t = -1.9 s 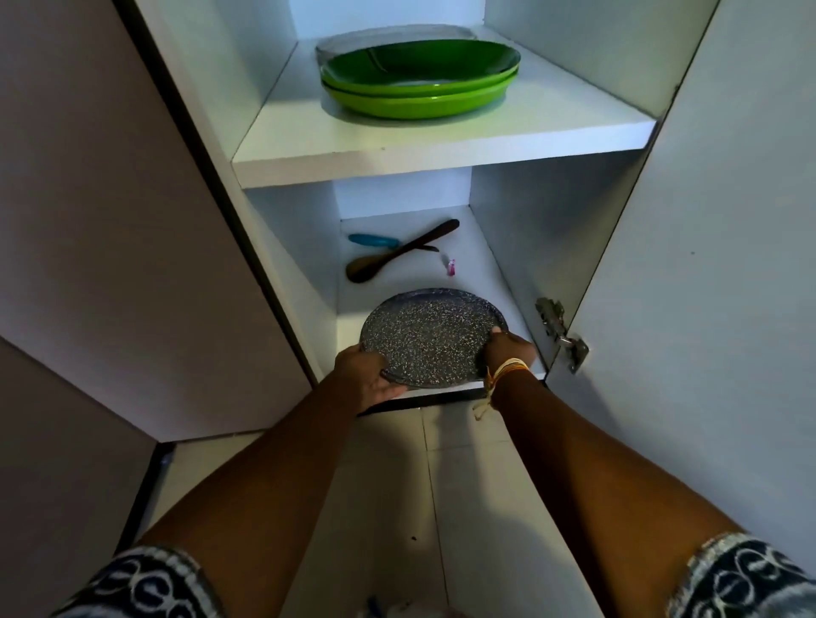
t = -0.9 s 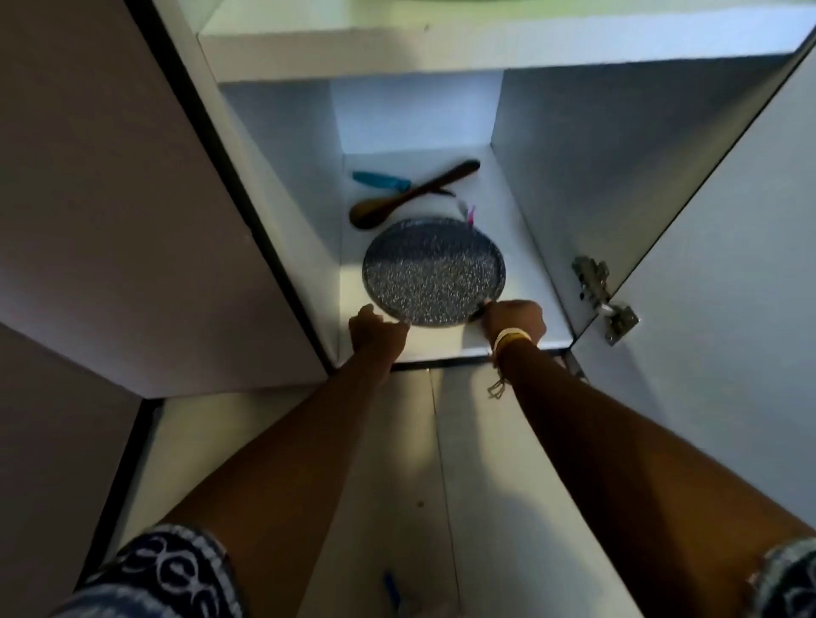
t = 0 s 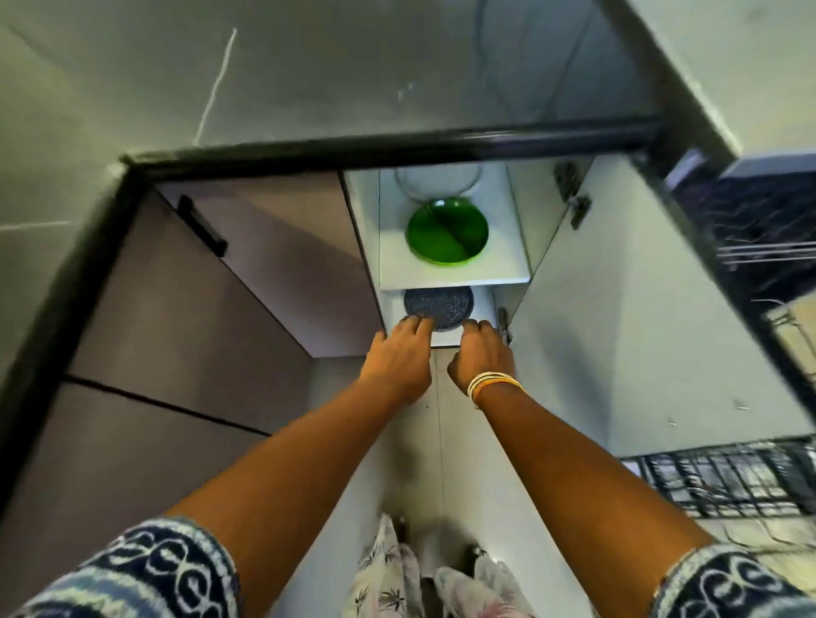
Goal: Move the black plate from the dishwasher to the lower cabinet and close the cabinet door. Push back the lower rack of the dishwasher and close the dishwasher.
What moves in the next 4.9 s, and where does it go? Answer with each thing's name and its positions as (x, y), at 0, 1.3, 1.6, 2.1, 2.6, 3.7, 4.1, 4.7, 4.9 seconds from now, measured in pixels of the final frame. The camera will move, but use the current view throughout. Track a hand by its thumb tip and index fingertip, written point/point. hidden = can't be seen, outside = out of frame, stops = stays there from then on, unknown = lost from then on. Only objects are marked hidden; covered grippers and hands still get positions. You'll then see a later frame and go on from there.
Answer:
mauve cabinet door with white inside: (644, 319) (647, 340) (559, 334) (474, 256) (458, 245) (388, 248) stops
lower wire dishwasher rack: (720, 491) (720, 491) (720, 491) (720, 491) (720, 491) (720, 491) (720, 491) (726, 444) (713, 422)
left hand: (424, 348)/(429, 307) (581, 310)/(559, 259) (518, 283)/(500, 231) (399, 223)/(390, 120) (367, 166)/(392, 108) (757, 474)/(750, 391) outside/(808, 514) (672, 559)/(668, 509) (664, 539)/(660, 488)
right hand: (458, 356)/(468, 323) (685, 309)/(677, 315) (533, 280)/(538, 303) (436, 195)/(445, 221) (433, 207)/(441, 200) (761, 513)/(750, 450) outside (714, 539)/(711, 535) (698, 518)/(704, 505)

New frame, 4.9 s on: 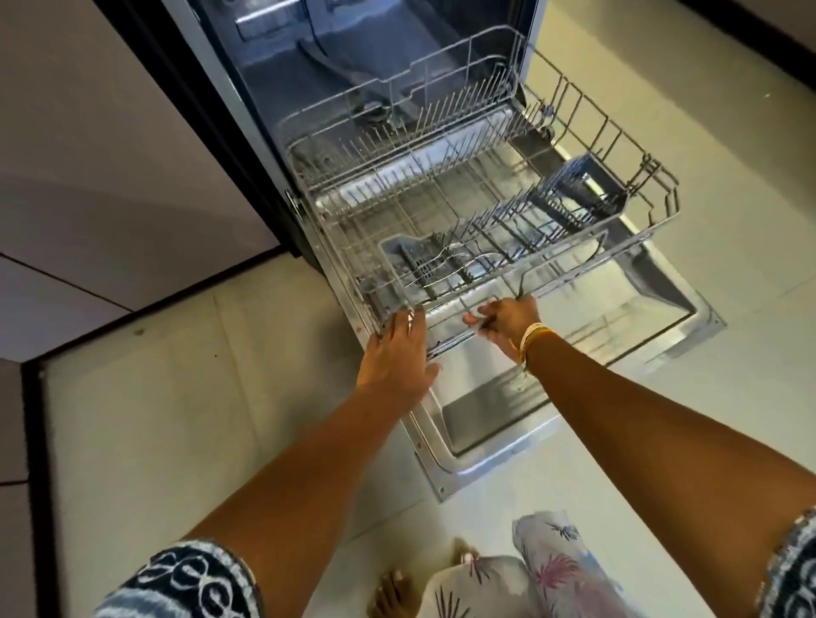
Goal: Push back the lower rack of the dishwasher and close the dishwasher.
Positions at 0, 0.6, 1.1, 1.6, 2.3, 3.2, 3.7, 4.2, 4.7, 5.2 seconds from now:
lower wire dishwasher rack: (474, 198) (415, 125) (391, 87) (383, 105) stops
stainless steel dishwasher door: (516, 299) (516, 299) (516, 299) (516, 299) (516, 299) (516, 299) (486, 271) (506, 265) (524, 122) (527, 122)
left hand: (442, 360)/(419, 300) (362, 228)/(360, 193) (316, 170)/(314, 129) (326, 171)/(311, 116) (436, 290)/(418, 219) (530, 419)/(553, 434) (490, 420)/(496, 423) (505, 379)/(528, 385) outside (550, 83)/outside
right hand: (488, 317)/(494, 300) (410, 197)/(412, 205) (365, 125)/(374, 138) (356, 161)/(397, 153) (468, 283)/(500, 254) (613, 389)/(598, 404) (578, 374)/(556, 382) (625, 316)/(591, 345) outside/(588, 32) outside

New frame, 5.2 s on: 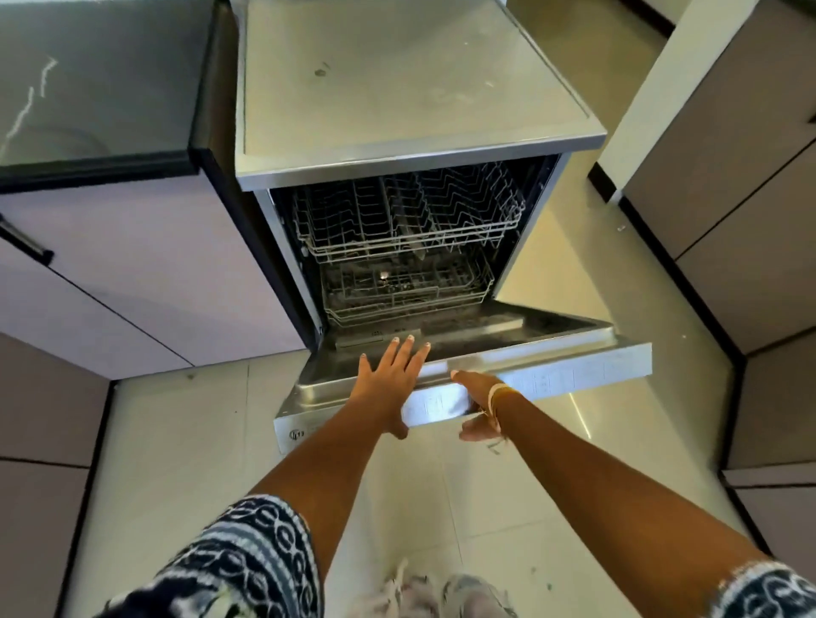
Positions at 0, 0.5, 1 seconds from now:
stainless steel dishwasher door: (459, 363) (451, 310) (425, 250)
left hand: (407, 432)/(421, 343) (382, 324)/(417, 269) (366, 196)/(367, 124)
right hand: (449, 370)/(464, 393) (442, 307)/(443, 264) (456, 204)/(444, 159)

